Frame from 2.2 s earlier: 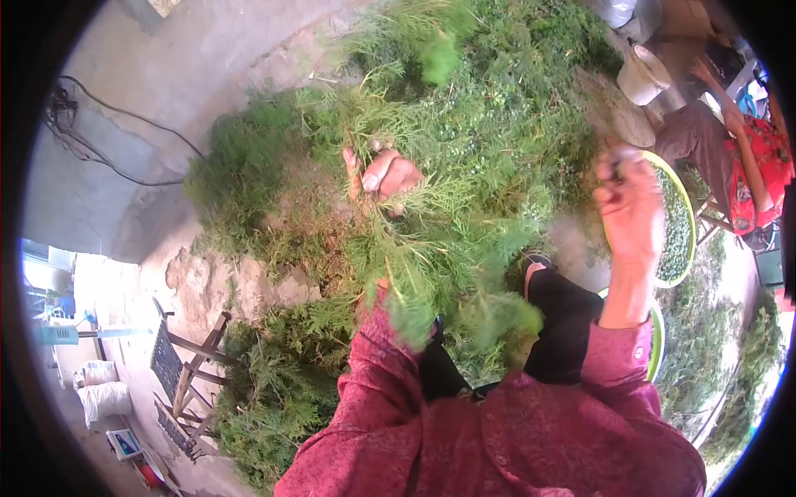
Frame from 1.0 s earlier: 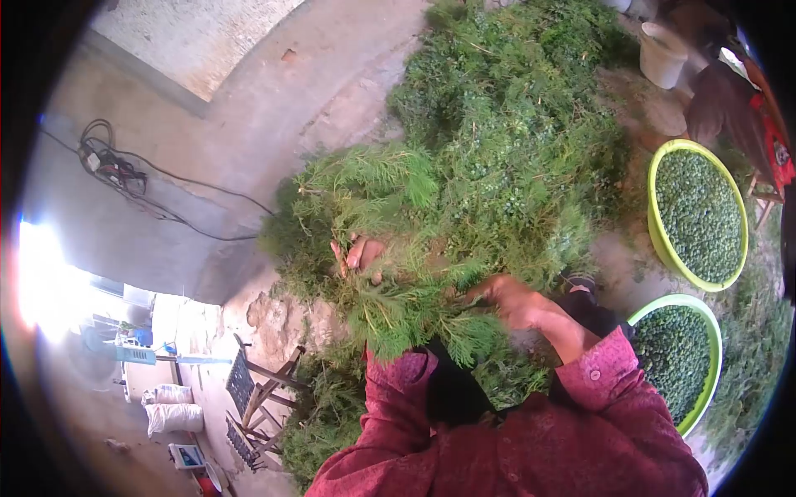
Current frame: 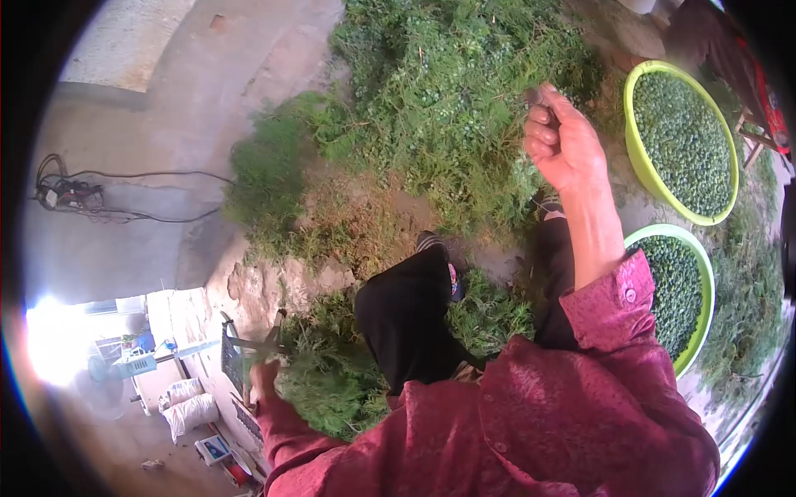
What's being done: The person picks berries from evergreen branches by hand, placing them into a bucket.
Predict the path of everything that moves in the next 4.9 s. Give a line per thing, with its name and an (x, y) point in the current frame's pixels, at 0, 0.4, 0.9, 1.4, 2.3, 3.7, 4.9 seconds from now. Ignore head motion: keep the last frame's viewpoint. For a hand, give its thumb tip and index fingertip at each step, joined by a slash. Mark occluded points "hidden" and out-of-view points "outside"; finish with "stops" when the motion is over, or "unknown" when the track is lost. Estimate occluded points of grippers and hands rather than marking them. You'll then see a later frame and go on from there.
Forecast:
evergreen sprig with pale stem and berries: hidden (457, 186) (463, 190) (449, 168) (427, 168) (415, 207) (415, 214)
left hand: (275, 351)/(267, 354) (420, 201)/(419, 199) (441, 199)/(443, 196) (416, 161)/(418, 154) (404, 149)/(408, 137) (391, 136)/(393, 154) (389, 138)/(388, 163)
right hand: (548, 88)/(536, 97) (551, 100)/(534, 108) (549, 112)/(529, 123) (528, 103)/(519, 112) (422, 150)/(426, 144) (412, 160)/(418, 168) (399, 172)/(408, 168)

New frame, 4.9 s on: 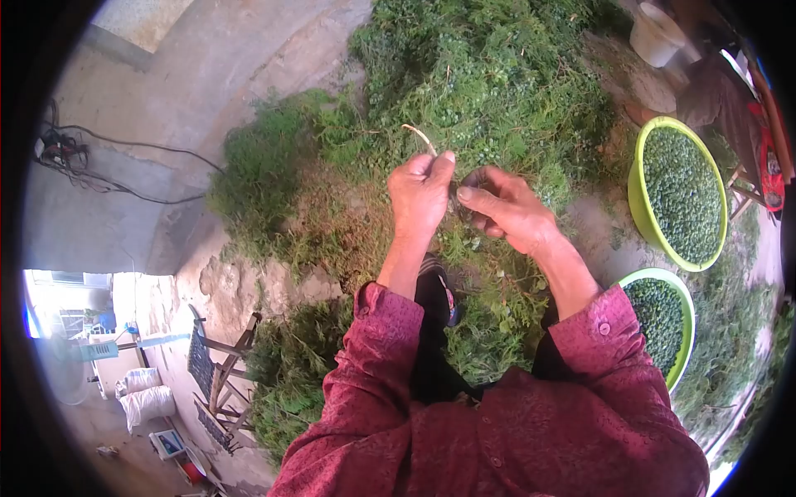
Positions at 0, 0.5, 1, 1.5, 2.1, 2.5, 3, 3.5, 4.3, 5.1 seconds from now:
evergreen sprig with pale stem and berries: (473, 242) (467, 245) (463, 251) (464, 254) (469, 257) (458, 263) (406, 259) (405, 255) (435, 233) (443, 234)
left hand: (447, 156)/(439, 182) (459, 167)/(448, 189) (461, 173)/(450, 193) (470, 173)/(463, 188) (472, 173)/(460, 191) (466, 170)/(449, 189) (385, 153)/(403, 168) (390, 151)/(410, 170) (410, 150)/(427, 164) (421, 146)/(431, 166)
right hand: (464, 196)/(466, 192) (464, 197)/(461, 198) (460, 204)/(460, 203) (471, 196)/(467, 199) (472, 203)/(473, 208) (475, 217)/(475, 228) (690, 292)/(689, 289) (578, 213)/(580, 206) (434, 182)/(433, 179) (439, 190)/(447, 183)

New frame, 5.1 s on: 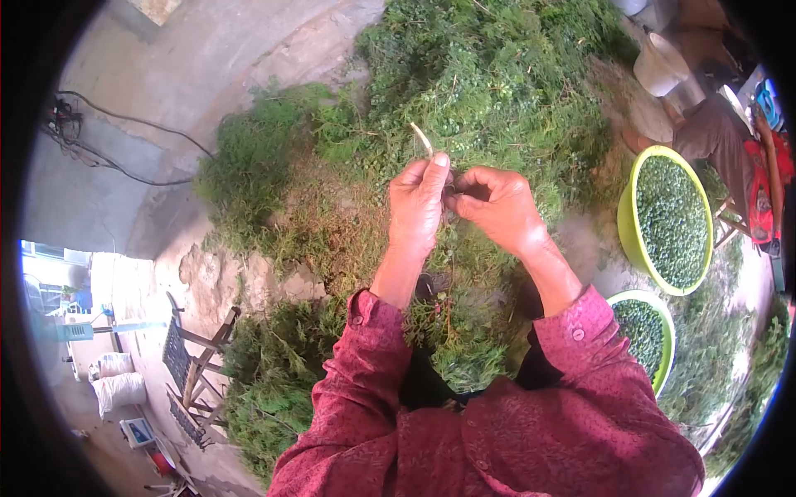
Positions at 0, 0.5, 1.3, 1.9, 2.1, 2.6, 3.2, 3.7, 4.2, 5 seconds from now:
evergreen sprig with pale stem and berries: (453, 246) (452, 250) (459, 250) (455, 245) (453, 246) (445, 239) (455, 239) (432, 250) (441, 244) (433, 228)
left hand: (441, 155)/(447, 176) (445, 157)/(450, 174) (426, 153)/(437, 166) (415, 152)/(432, 164) (412, 150)/(430, 164) (377, 148)/(394, 156) (408, 144)/(423, 157) (384, 145)/(397, 160) (399, 144)/(409, 161) (379, 147)/(388, 158)
right hand: (454, 201)/(461, 195) (463, 203)/(462, 196) (454, 206)/(467, 195) (443, 197)/(444, 197) (443, 194)/(441, 195) (498, 171)/(487, 165) (453, 214)/(457, 200) (501, 181)/(498, 182) (441, 255)/(457, 226) (444, 235)/(457, 235)

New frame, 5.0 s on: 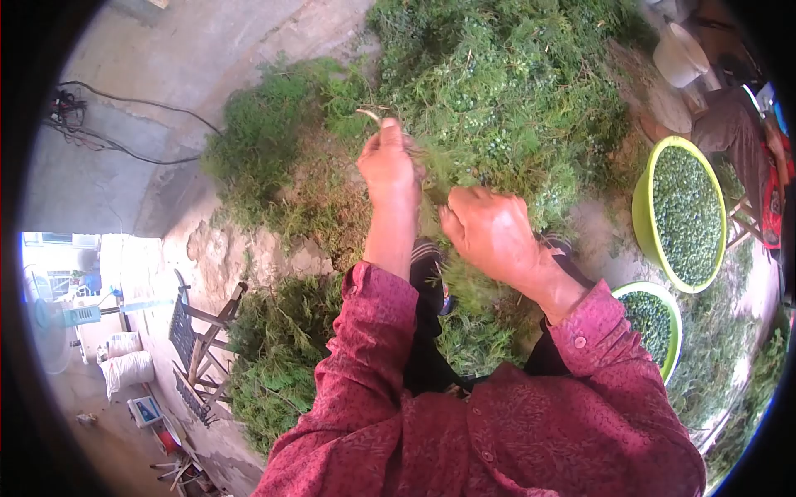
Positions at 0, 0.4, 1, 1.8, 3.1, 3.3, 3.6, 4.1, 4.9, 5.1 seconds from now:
evergreen sprig with pale stem and berries: (442, 205) (428, 221) (422, 220) (448, 221) (423, 212) (435, 209) (441, 180) (460, 156) (423, 161) (417, 157)
left hand: (387, 118)/(396, 130) (364, 118)/(379, 130) (368, 117)/(389, 134) (409, 113)/(418, 125) (361, 116)/(390, 142) (394, 120)/(417, 149) (393, 109)/(417, 117) (450, 130)/(444, 115) (387, 114)/(394, 120) (378, 116)/(390, 119)
right hand: (453, 213)/(467, 214) (493, 165)/(480, 177) (452, 205)/(455, 207) (447, 199)/(455, 189) (638, 245)/(656, 219) (531, 154)/(546, 95) (493, 147)/(493, 160) (496, 132)/(489, 143) (506, 151)/(491, 153) (479, 192)/(481, 177)

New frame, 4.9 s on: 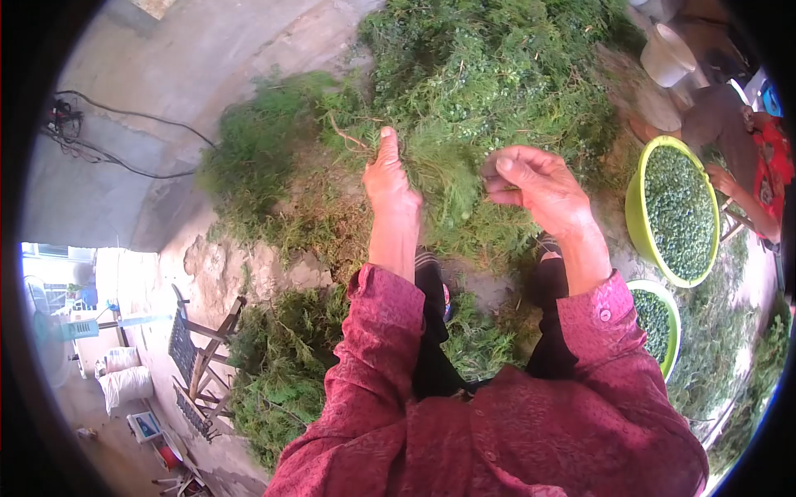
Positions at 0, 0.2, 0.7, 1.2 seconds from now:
evergreen sprig with pale stem and berries: (423, 171) (417, 168) (403, 166) (409, 160)
left hand: (388, 127)/(393, 132) (379, 129)/(390, 131) (364, 139)/(383, 135) (373, 142)/(399, 136)
right hand: (505, 159)/(489, 162) (480, 200)/(480, 185) (478, 220)/(485, 237) (430, 219)/(433, 196)

